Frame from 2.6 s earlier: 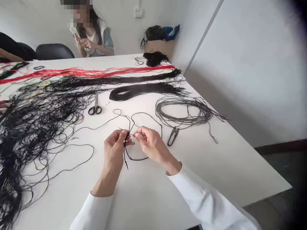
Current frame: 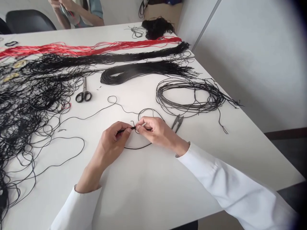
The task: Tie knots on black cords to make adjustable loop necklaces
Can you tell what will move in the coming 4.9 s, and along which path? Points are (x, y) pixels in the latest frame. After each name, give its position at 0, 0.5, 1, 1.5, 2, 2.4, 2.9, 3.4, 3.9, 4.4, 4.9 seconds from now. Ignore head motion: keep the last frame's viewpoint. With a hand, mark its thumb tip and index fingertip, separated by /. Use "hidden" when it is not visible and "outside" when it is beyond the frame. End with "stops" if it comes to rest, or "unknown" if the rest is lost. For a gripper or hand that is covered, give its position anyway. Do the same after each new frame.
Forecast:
black cord loop necklace: (134, 128) (134, 129) (134, 128) (122, 119) (122, 122) (127, 122) (129, 124) (127, 123) (125, 123) (121, 125) (126, 123)
long thin black cord: (115, 103) (114, 104) (114, 103) (109, 102) (108, 103) (108, 101) (108, 102) (104, 102) (105, 101) (94, 112) (100, 109)
left hand: (131, 129)/(131, 132) (130, 130)/(131, 135) (131, 128)/(132, 132) (121, 118)/(122, 125) (120, 120)/(119, 125) (128, 124)/(126, 127) (132, 125)/(132, 127) (125, 121)/(125, 124) (125, 122)/(125, 127) (121, 123)/(120, 127) (125, 124)/(124, 127)
right hand: (137, 128)/(138, 133) (136, 129)/(138, 134) (135, 128)/(137, 133) (134, 123)/(134, 118) (129, 127)/(126, 130) (134, 122)/(131, 122) (130, 118)/(125, 115) (133, 119)/(126, 119) (152, 96)/(151, 97) (119, 113)/(119, 114) (127, 118)/(135, 117)

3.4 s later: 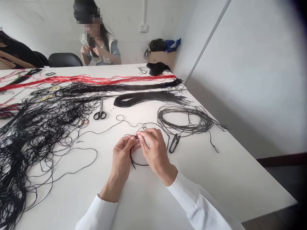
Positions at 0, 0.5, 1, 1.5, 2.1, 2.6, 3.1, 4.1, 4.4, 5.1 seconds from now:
long thin black cord: (122, 121) (122, 120) (114, 128) (118, 126) (121, 124) stops
left hand: (135, 136)/(134, 139) (136, 136)/(134, 141) (133, 137)/(131, 141) (136, 138)/(134, 141) (139, 137)/(140, 138) (139, 137)/(141, 138) (129, 135)/(126, 138) (136, 136)/(135, 140) (137, 137)/(134, 137) (138, 137)/(137, 136)
right hand: (141, 135)/(135, 134) (156, 119)/(155, 119) (132, 130)/(131, 130) (137, 134)/(142, 133) (139, 135)/(139, 142) (139, 135)/(140, 144) (139, 135)/(143, 144) (137, 137)/(136, 138) (137, 136)/(138, 141) (137, 137)/(138, 142)

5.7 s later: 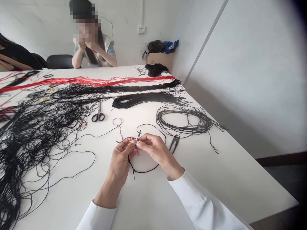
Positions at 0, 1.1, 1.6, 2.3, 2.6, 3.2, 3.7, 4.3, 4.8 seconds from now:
black cord loop necklace: (136, 142) (133, 146) (133, 148) (132, 148) (131, 147) (132, 147) (132, 142) (136, 139) (133, 142)
left hand: (137, 139)/(136, 140) (135, 141)/(133, 146) (135, 144)/(132, 149) (134, 145)/(127, 151) (133, 144)/(125, 150) (134, 144)/(128, 149) (107, 136)/(105, 139) (110, 130)/(116, 141) (135, 138)/(134, 143)
right hand: (136, 143)/(138, 146) (137, 141)/(133, 142) (134, 145)/(133, 147) (136, 144)/(135, 146) (134, 144)/(133, 146) (135, 145)/(133, 141) (140, 139)/(138, 137) (141, 135)/(140, 136) (140, 139)/(138, 139)

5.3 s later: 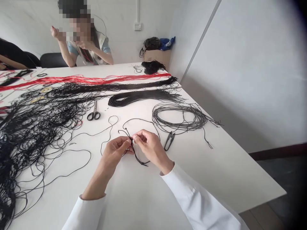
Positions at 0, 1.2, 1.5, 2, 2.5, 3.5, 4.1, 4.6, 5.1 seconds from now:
left hand: (134, 139)/(134, 142) (132, 138)/(131, 143) (132, 137)/(131, 142) (131, 136)/(129, 141) (129, 136)/(127, 140) (132, 137)/(131, 140) (135, 139)/(135, 142) (133, 139)/(133, 143) (131, 142)/(131, 144)
right hand: (134, 136)/(134, 140) (132, 138)/(131, 141) (132, 138)/(132, 143) (133, 139)/(131, 139) (133, 139)/(134, 143) (132, 137)/(131, 139) (134, 133)/(133, 140) (139, 133)/(140, 126) (137, 139)/(137, 144)

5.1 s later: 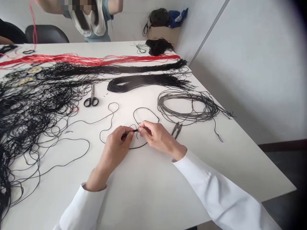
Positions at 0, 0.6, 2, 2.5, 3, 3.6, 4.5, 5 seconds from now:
left hand: (133, 132)/(133, 135) (134, 131)/(134, 134) (131, 124)/(130, 125) (135, 124)/(133, 130) (134, 125)/(134, 130) (140, 128)/(138, 132) (131, 123)/(133, 128) (134, 125)/(133, 132)
right hand: (140, 129)/(141, 135) (140, 129)/(141, 134) (137, 128)/(138, 127) (137, 131)/(134, 133) (136, 131)/(134, 135) (139, 122)/(140, 130) (136, 131)/(134, 135) (138, 133)/(136, 137)

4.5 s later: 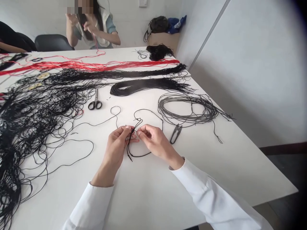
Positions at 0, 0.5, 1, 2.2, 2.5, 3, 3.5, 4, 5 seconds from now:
left hand: (133, 125)/(135, 129) (136, 127)/(135, 133) (137, 130)/(135, 135) (134, 135)/(135, 134) (136, 127)/(136, 131) (133, 126)/(132, 131) (133, 130)/(136, 131) (137, 132)/(138, 135) (138, 132)/(136, 136)
right hand: (137, 132)/(136, 136) (139, 135)/(137, 138) (140, 131)/(137, 129) (141, 130)/(140, 133) (142, 127)/(140, 126) (138, 133)/(139, 141) (142, 131)/(143, 137) stops

